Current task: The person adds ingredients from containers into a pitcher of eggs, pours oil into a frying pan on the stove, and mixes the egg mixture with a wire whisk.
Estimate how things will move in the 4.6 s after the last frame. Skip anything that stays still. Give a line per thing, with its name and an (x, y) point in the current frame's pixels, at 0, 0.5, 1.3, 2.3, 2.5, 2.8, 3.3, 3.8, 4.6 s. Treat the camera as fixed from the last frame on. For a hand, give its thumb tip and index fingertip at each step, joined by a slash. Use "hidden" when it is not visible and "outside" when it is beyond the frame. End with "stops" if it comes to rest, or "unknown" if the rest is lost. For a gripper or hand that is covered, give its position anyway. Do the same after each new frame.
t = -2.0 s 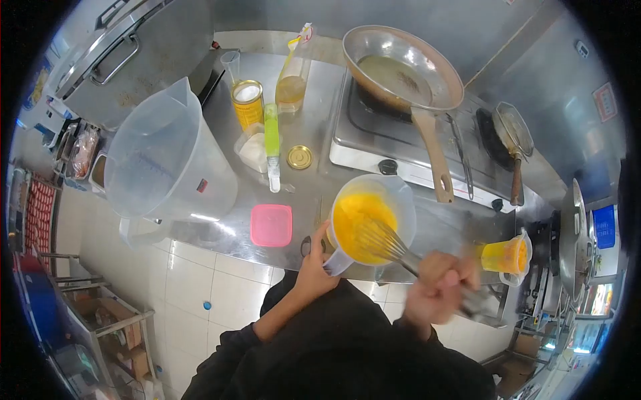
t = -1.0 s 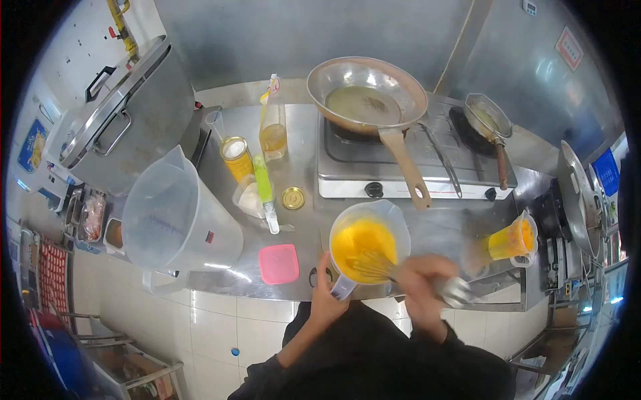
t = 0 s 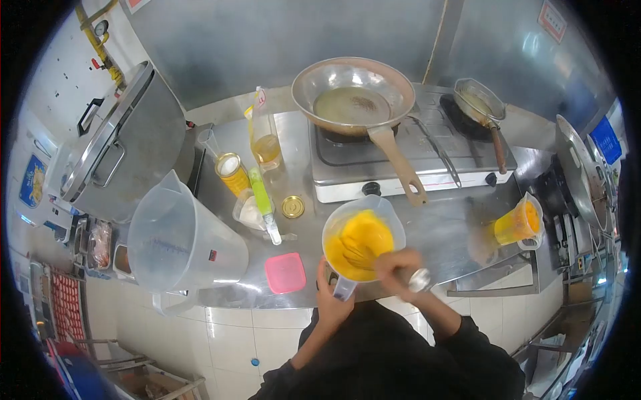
metal wire whisk: (379, 263) (368, 258) (374, 262) (389, 259) (406, 268) (403, 265) (407, 269) (385, 270) (399, 239)
left hand: (357, 285)/(323, 260) (359, 283)/(324, 259) (350, 293)/(325, 266) (350, 294)/(328, 266) (349, 293)/(327, 267) (348, 294)/(327, 268) (348, 291)/(327, 267) (348, 288)/(324, 263) (354, 282)/(327, 262)
right hand: (398, 268)/(405, 273) (380, 266)/(386, 274) (381, 273)/(388, 275) (418, 270)/(422, 272) (408, 278)/(418, 281) (403, 272)/(407, 277) (403, 269)/(404, 268) (385, 293)/(384, 282) (394, 140)/(385, 159)

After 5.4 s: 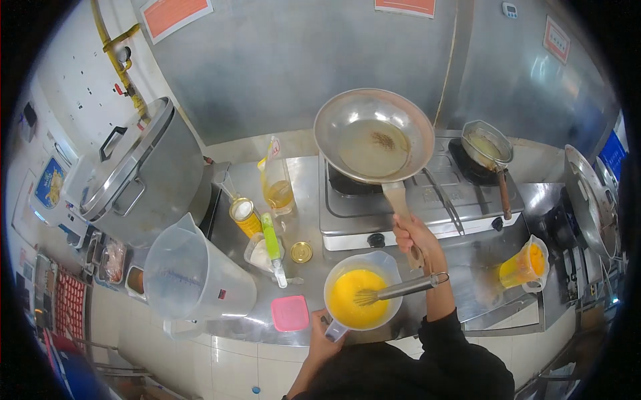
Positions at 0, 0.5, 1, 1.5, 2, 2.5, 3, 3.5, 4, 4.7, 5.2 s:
metal wire whisk: (395, 291) (395, 291) (395, 291) (395, 291) (395, 291) (395, 291) (395, 291) (395, 291) (395, 291) (351, 340) (343, 340)
clear plastic pitcher of eggs: (362, 291) (362, 291) (362, 290) (362, 291) (362, 291) (363, 291) (362, 290) (362, 291) (358, 301) (356, 308) (357, 307)
frying pan with tan handle: (374, 137) (393, 135) (383, 137) (379, 109) (374, 121) (360, 112) (372, 133) (368, 148) stops
left hand: (348, 329)/(327, 312) (348, 327)/(326, 310) (350, 329)/(328, 312) (351, 329)/(327, 311) (352, 329)/(327, 310) (350, 328)/(327, 311) (350, 328)/(326, 310) (348, 326)/(326, 309) (343, 339)/(324, 321) (342, 345)/(321, 327) (340, 344)/(321, 325)
right hand: (396, 216)/(400, 223) (414, 202)/(418, 209) (426, 199)/(427, 206) (401, 203)/(407, 204) (416, 143)/(421, 147) (411, 210)/(401, 209) (401, 215)/(403, 210) (399, 219)/(394, 221) (393, 315)/(402, 301) (359, 339)/(369, 342) (376, 340)/(379, 342)

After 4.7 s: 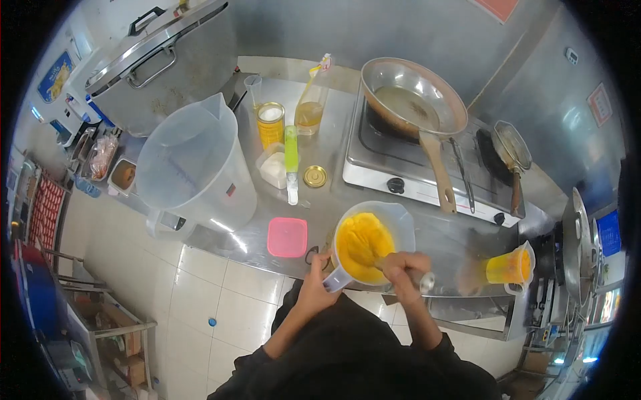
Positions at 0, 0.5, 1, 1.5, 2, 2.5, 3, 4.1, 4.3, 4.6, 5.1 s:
metal wire whisk: (389, 265) (382, 262) (388, 263) (389, 263) (392, 264) (407, 264) (414, 270) (385, 281) (411, 282) (410, 282) (398, 279)
clear plastic pitcher of eggs: (373, 243) (372, 242) (373, 242) (374, 243) (375, 242) (378, 244) (379, 241) (365, 244) (361, 250) (356, 256) (350, 267)
right hand: (397, 265)/(402, 272) (416, 269)/(415, 274) (403, 271)/(407, 272) (404, 273)/(404, 273) (401, 275)/(400, 279) (421, 273)/(421, 275) (457, 275)/(443, 284) (417, 268)/(411, 283) (461, 266)/(454, 282) (446, 260)/(442, 274) (423, 259)/(423, 272)

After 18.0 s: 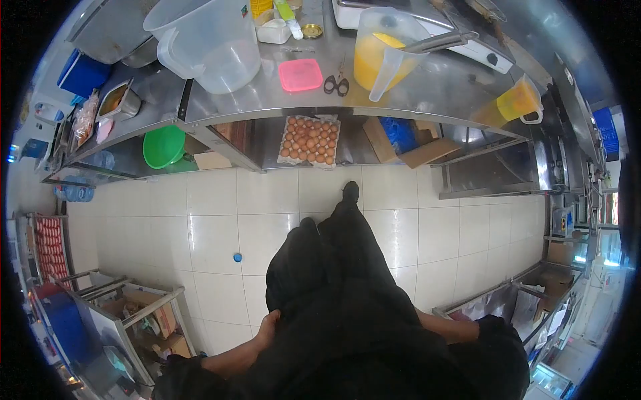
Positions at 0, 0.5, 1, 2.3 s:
left hand: (277, 310)/(283, 319) (285, 314)/(292, 323) (263, 313)/(252, 292) (407, 313)/(394, 311)

